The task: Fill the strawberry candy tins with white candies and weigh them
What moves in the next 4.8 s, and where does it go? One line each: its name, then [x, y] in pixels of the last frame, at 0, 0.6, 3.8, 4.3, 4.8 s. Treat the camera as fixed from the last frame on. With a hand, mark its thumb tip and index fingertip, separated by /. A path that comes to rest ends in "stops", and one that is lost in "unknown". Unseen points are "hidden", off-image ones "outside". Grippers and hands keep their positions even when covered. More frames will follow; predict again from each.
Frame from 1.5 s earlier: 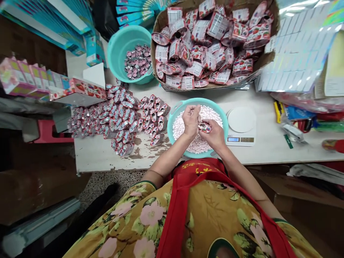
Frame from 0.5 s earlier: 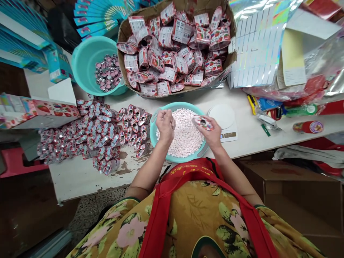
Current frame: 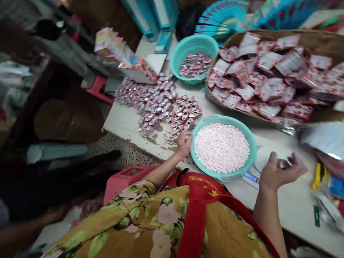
large bunch of strawberry tins: [146, 99] [144, 98] [131, 105] stops
small bunch of open strawberry tins: [184, 115] [184, 115] [184, 115] [179, 115] [161, 112]
left hand: [190, 136]/[190, 134] [161, 123]/[143, 124] [174, 142]/[156, 135] [188, 127]/[173, 126] [166, 121]/[152, 123]

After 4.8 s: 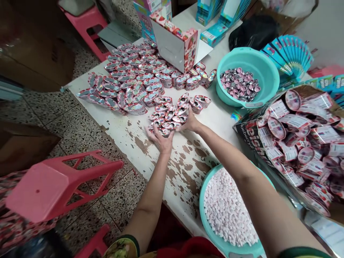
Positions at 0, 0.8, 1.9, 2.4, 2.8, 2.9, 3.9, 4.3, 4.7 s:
small bunch of open strawberry tins: [173, 115] [170, 113] [166, 116] [165, 111] stops
left hand: [174, 130]/[154, 123] [170, 129]/[149, 122] [175, 128]/[145, 122] [201, 158]/[201, 154] unknown

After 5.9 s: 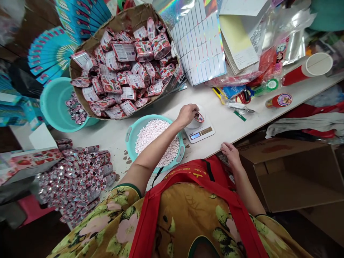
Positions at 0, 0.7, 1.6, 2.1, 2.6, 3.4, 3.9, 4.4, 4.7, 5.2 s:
strawberry candy tin: [198, 117] [197, 116] [110, 162] [108, 165] stops
strawberry candy tin: hidden hidden hidden [179, 96] [169, 131] [157, 141] [157, 138] [157, 137] [158, 136] [160, 134]
left hand: [194, 113]/[198, 112] [190, 118]/[193, 114] [110, 160]/[112, 164] [154, 138]/[148, 136] [148, 133]/[149, 136] [131, 130]/[140, 135] [129, 126]/[140, 133] [125, 124]/[138, 133] [124, 124]/[139, 133] [146, 130]/[149, 134]
right hand: [222, 144]/[223, 144] [223, 148]/[224, 148] [145, 66]/[152, 66] [172, 96]/[175, 85] [163, 138]/[167, 128] [154, 148]/[153, 141] [153, 144]/[153, 137] [152, 143]/[152, 136] [151, 143]/[152, 135] [156, 141]/[157, 131]

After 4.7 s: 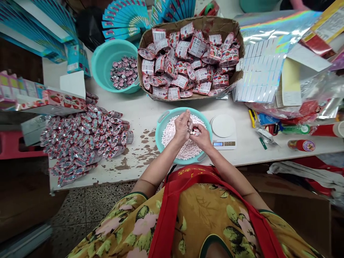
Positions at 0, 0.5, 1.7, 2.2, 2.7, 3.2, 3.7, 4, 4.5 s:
strawberry candy tin: [195, 131] [200, 130] [225, 123] stops
strawberry candy tin: hidden hidden [199, 147] [193, 140] [191, 137] [193, 135] stops
left hand: [189, 109]/[188, 122] [187, 121]/[186, 126] [193, 132]/[190, 131] [181, 123]/[181, 128] [184, 118]/[184, 127] [189, 114]/[188, 123] [191, 113]/[191, 124] [191, 113]/[192, 126] [194, 114]/[193, 129]
right hand: [189, 134]/[190, 128] [197, 135]/[199, 126] [194, 153]/[195, 145] [188, 144]/[189, 136] [187, 141]/[186, 134] [188, 138]/[189, 131] stops

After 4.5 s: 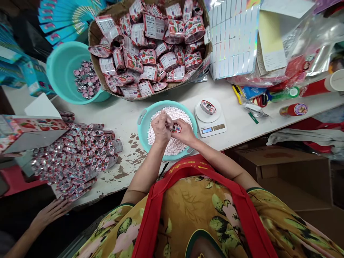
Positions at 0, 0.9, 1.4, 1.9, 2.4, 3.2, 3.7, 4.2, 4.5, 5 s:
strawberry candy tin: [208, 107] [169, 97] [140, 120] [119, 137] stops
strawberry candy tin: [174, 128] [212, 108] [208, 107] stops
strawberry candy tin: hidden hidden hidden [189, 46] [193, 121] [174, 129] [173, 124] [174, 124] [173, 124] [210, 127]
left hand: [161, 107]/[167, 123] [165, 103]/[165, 107] unknown
right hand: [169, 132]/[169, 126] [209, 110]/[214, 105] [194, 4]/[201, 16] [187, 43]/[195, 40] [190, 123]/[194, 114] [172, 134]/[172, 128] [171, 130]/[171, 124] [169, 129]/[171, 123] [170, 129]/[169, 122] [203, 132]/[207, 124]

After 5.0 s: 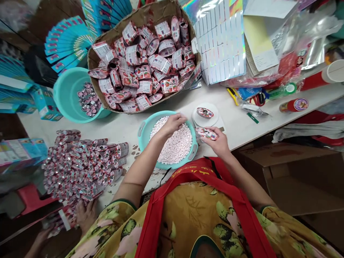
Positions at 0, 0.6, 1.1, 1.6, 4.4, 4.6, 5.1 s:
strawberry candy tin: [207, 133] [235, 131] [238, 133] [229, 123] [202, 114] stops
strawberry candy tin: hidden hidden hidden hidden [177, 65] [196, 99] [173, 139]
left hand: [187, 119]/[185, 121] [204, 113]/[206, 111] [198, 115]/[196, 115] [204, 114]/[205, 115] [181, 132]/[177, 130] [174, 134]/[173, 136] [153, 131]/[156, 135]
right hand: [201, 139]/[204, 130] [228, 132]/[234, 127] [232, 133]/[239, 128] [223, 125]/[230, 120] [179, 72]/[181, 62] [193, 98]/[198, 91] [172, 144]/[168, 137]

